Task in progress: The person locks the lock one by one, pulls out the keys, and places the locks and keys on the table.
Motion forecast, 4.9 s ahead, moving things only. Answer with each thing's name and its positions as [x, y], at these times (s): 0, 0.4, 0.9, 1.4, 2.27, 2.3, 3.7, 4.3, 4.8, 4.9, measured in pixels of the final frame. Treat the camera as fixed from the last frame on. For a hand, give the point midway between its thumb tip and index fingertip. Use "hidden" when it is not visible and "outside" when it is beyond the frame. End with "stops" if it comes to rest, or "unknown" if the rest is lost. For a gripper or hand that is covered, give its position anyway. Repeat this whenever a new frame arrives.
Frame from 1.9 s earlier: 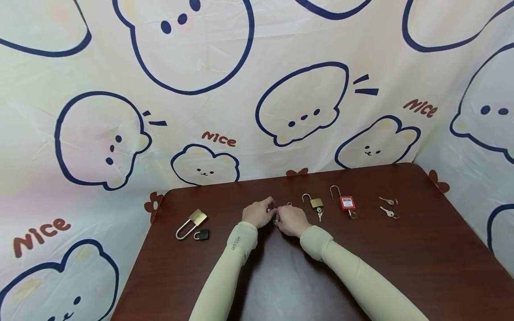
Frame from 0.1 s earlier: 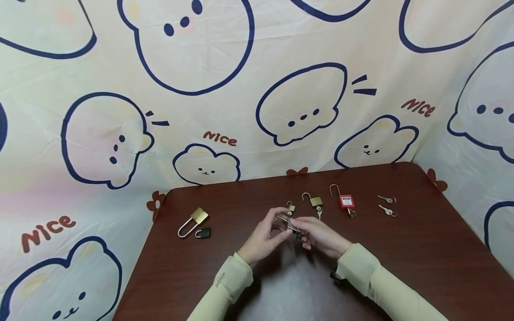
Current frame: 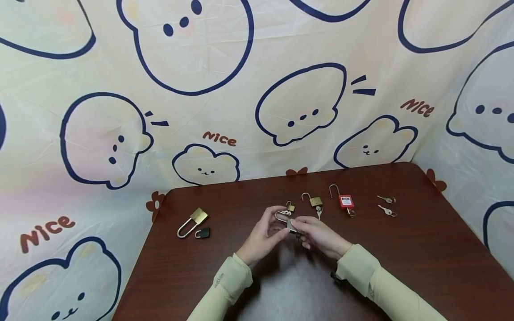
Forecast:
left hand: [282, 219] [277, 218] [277, 216] [280, 218] [281, 220] [281, 220] [284, 230] stops

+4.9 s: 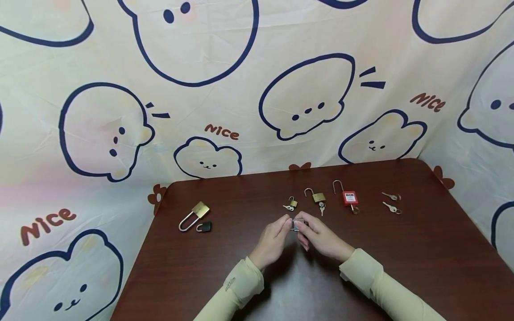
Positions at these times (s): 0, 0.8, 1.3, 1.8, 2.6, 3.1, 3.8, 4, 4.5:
right hand: [288, 228] [291, 227] [292, 219] [289, 213] [296, 225] [295, 227] stops

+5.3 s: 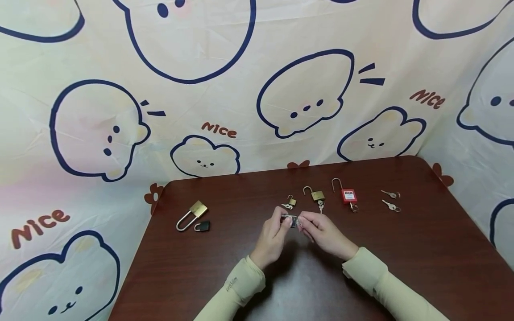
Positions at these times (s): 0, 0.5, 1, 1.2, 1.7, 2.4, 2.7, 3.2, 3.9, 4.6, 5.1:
silver padlock: [292, 221] [293, 220] [292, 222] [292, 222] [280, 214] [278, 216] [275, 215] [260, 209] [244, 211] stops
bunch of silver keys: [299, 223] [299, 222] [300, 225] [300, 223] [305, 221] [323, 215] [332, 212] [349, 210] [381, 214] [389, 221] [390, 220]
left hand: [285, 219] [287, 218] [286, 220] [285, 220] [274, 213] [274, 215] [270, 213] [258, 209] [241, 211] [236, 210] [235, 208]
right hand: [293, 226] [294, 226] [292, 228] [292, 228] [300, 227] [317, 220] [327, 217] [344, 213] [376, 216] [384, 221] [386, 221]

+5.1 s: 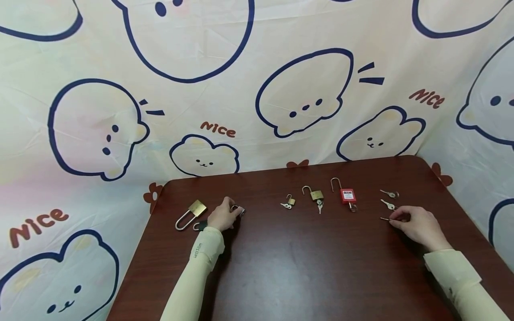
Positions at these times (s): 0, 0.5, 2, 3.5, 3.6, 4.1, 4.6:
bunch of small keys: [287, 205] [287, 205] [288, 207] [298, 212] [299, 212] [305, 212] [305, 208]
left hand: [234, 207] [233, 206] [283, 198] [287, 201] [286, 202] [286, 210] [286, 214]
right hand: [385, 220] [384, 217] [288, 204] [294, 204] [295, 203] [294, 202] [291, 207]

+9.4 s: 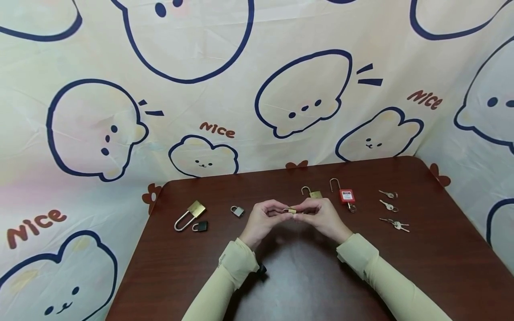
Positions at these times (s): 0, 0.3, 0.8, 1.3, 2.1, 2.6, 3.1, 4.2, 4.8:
small brass padlock: [292, 210] [292, 210] [290, 209] [290, 209] [291, 210] [280, 204] [276, 203] [241, 225] [240, 226]
bunch of small keys: hidden hidden [297, 211] [297, 213] [298, 213] [310, 206] [320, 209] [379, 221] [392, 233]
left hand: [286, 212] [286, 210] [285, 208] [285, 209] [284, 210] [274, 204] [271, 203] [235, 223] [233, 224]
right hand: [287, 213] [289, 212] [293, 212] [291, 215] [292, 215] [306, 208] [316, 211] [374, 222] [388, 235]

